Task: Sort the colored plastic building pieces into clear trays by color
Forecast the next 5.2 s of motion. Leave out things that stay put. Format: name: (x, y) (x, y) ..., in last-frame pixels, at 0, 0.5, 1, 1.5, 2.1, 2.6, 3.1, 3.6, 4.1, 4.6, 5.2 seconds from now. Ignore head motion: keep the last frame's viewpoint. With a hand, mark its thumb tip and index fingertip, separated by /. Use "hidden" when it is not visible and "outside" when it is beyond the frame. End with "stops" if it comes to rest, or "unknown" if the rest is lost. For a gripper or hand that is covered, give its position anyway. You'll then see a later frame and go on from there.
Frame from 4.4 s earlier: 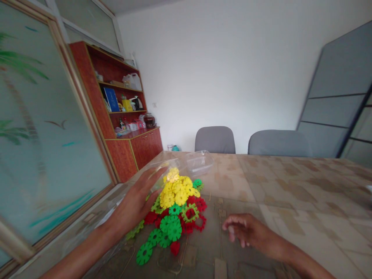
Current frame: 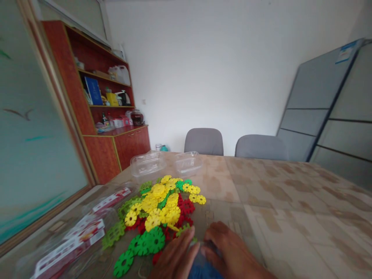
frosted plastic tub: (201, 265) (203, 268) (213, 270) (229, 272) (229, 271) (233, 268) (233, 266) (236, 268) (238, 269) (238, 269) (235, 272)
frosted plastic lid: (201, 260) (203, 262) (213, 264) (229, 265) (229, 264) (233, 262) (233, 261) (237, 263) (237, 263) (238, 263) (235, 266)
bunch of blue building pieces: (202, 270) (208, 274) (214, 276) (237, 278) (231, 270) (235, 268) (236, 272) (236, 272) (237, 275) (236, 273) outside
right hand: (206, 252)/(206, 252) (213, 242)/(211, 252) (211, 233)/(210, 241) outside outside outside outside outside outside/(249, 265) (256, 262)/(242, 241) (254, 243)/(249, 240)

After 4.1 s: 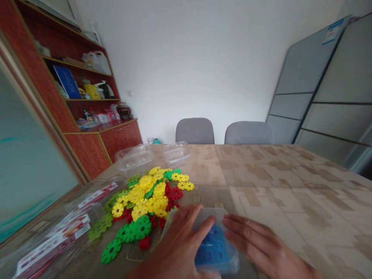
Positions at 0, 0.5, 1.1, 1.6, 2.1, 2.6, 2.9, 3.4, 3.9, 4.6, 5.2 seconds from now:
frosted plastic tub: (203, 243) (207, 242) (213, 243) (213, 248) (212, 246) (211, 245) (212, 245) (206, 245) (206, 249) (202, 248) (210, 235)
frosted plastic lid: (203, 238) (207, 237) (213, 238) (213, 244) (212, 240) (211, 239) (212, 240) (206, 238) (206, 244) (202, 243) (210, 229)
bunch of blue building pieces: (210, 247) (211, 246) (216, 249) (217, 256) (215, 250) (215, 250) (215, 251) (208, 249) (211, 256) (202, 250) (214, 238)
left hand: outside/(214, 221) outside/(214, 220) (215, 261)/(221, 226) (215, 270)/(222, 228) (212, 278)/(218, 216) outside/(219, 216) outside/(220, 220) (196, 276)/(213, 214) outside/(217, 223) (193, 272)/(200, 206) outside/(216, 220)
right hand: (243, 251)/(227, 238) (234, 235)/(223, 218) (233, 219)/(229, 217) (229, 217)/(230, 228) (220, 212)/(220, 219) (221, 208)/(222, 217) (222, 208)/(225, 216) (229, 216)/(216, 212) (232, 223)/(213, 213) (224, 220)/(227, 226) (225, 207)/(228, 212)

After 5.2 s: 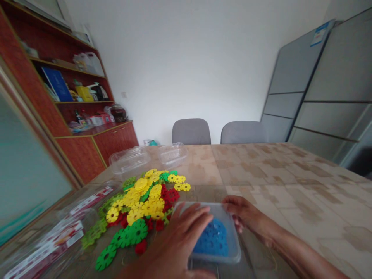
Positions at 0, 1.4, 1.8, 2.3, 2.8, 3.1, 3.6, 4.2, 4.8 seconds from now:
frosted plastic tub: (206, 235) (196, 228) (195, 227) (196, 227) (194, 226) (193, 221) (192, 224) (192, 223) (193, 228)
frosted plastic lid: (206, 229) (196, 221) (195, 220) (196, 219) (194, 217) (192, 212) (191, 214) (191, 216) (193, 222)
bunch of blue building pieces: (210, 238) (213, 232) (213, 233) (213, 232) (212, 232) (208, 229) (209, 231) (209, 229) (201, 225)
left hand: outside/(212, 220) (217, 249)/(219, 244) (218, 246)/(221, 240) (218, 238)/(216, 242) (216, 233)/(213, 242) (209, 228)/(209, 235) (208, 233)/(211, 231) (207, 236)/(210, 235) (211, 249)/(217, 240)
right hand: (221, 206)/(224, 212) (231, 264)/(223, 250) (230, 255)/(226, 256) (226, 247)/(222, 244) (221, 234)/(224, 242) (227, 231)/(223, 227) (231, 227)/(219, 224) (225, 221)/(218, 221) (224, 217)/(217, 216)

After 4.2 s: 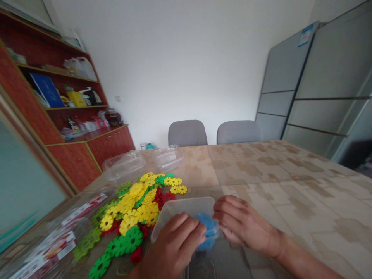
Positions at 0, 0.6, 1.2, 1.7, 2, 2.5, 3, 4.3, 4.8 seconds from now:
frosted plastic tub: (187, 226) (188, 230) (191, 233) (194, 235) (194, 236) (202, 238) (206, 242) (206, 230) (206, 232)
frosted plastic lid: (186, 219) (188, 225) (190, 228) (193, 230) (192, 231) (200, 235) (201, 239) (197, 222) (205, 215)
bunch of blue building pieces: (205, 231) (197, 227) (199, 235) (203, 235) (202, 235) (201, 241) (204, 245) (205, 237) (201, 240)
left hand: (202, 238)/(205, 237) (206, 251)/(212, 241) (193, 244)/(198, 207) (188, 235)/(202, 210) (190, 238)/(203, 213) (192, 272)/(200, 210) outside/(200, 209) (206, 262)/(207, 211) (201, 262)/(201, 208)
right hand: (220, 221)/(213, 222) (220, 218)/(212, 217) (211, 216)/(209, 219) (213, 211)/(213, 213) (213, 205)/(216, 214) (214, 204)/(216, 214) (217, 205)/(219, 214) (215, 193)/(201, 193) (217, 177)/(204, 192)

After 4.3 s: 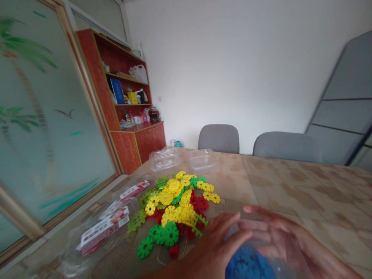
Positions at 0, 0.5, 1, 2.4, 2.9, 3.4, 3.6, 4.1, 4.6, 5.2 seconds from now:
frosted plastic tub: (250, 257) (253, 261) (255, 263) (250, 263) (250, 257) (214, 255) (201, 240) (172, 170) (172, 173) (187, 187)
frosted plastic lid: (253, 250) (266, 246) (239, 226) hidden (135, 189) (131, 192) stops
bunch of blue building pieces: (249, 265) (244, 265) (247, 265) (247, 265) (246, 261) (213, 256) (199, 239) (170, 169) (178, 189) (185, 213)
left hand: outside/(250, 235) outside/(245, 229) (234, 258)/(235, 215) unknown
right hand: (267, 219)/(244, 212) (268, 200)/(250, 212) (266, 207)/(246, 218) (263, 251)/(275, 265) (263, 247)/(264, 263) (228, 228)/(234, 245) (212, 209)/(215, 224) (210, 189)/(209, 183) (209, 198)/(207, 192) (209, 200)/(208, 175)

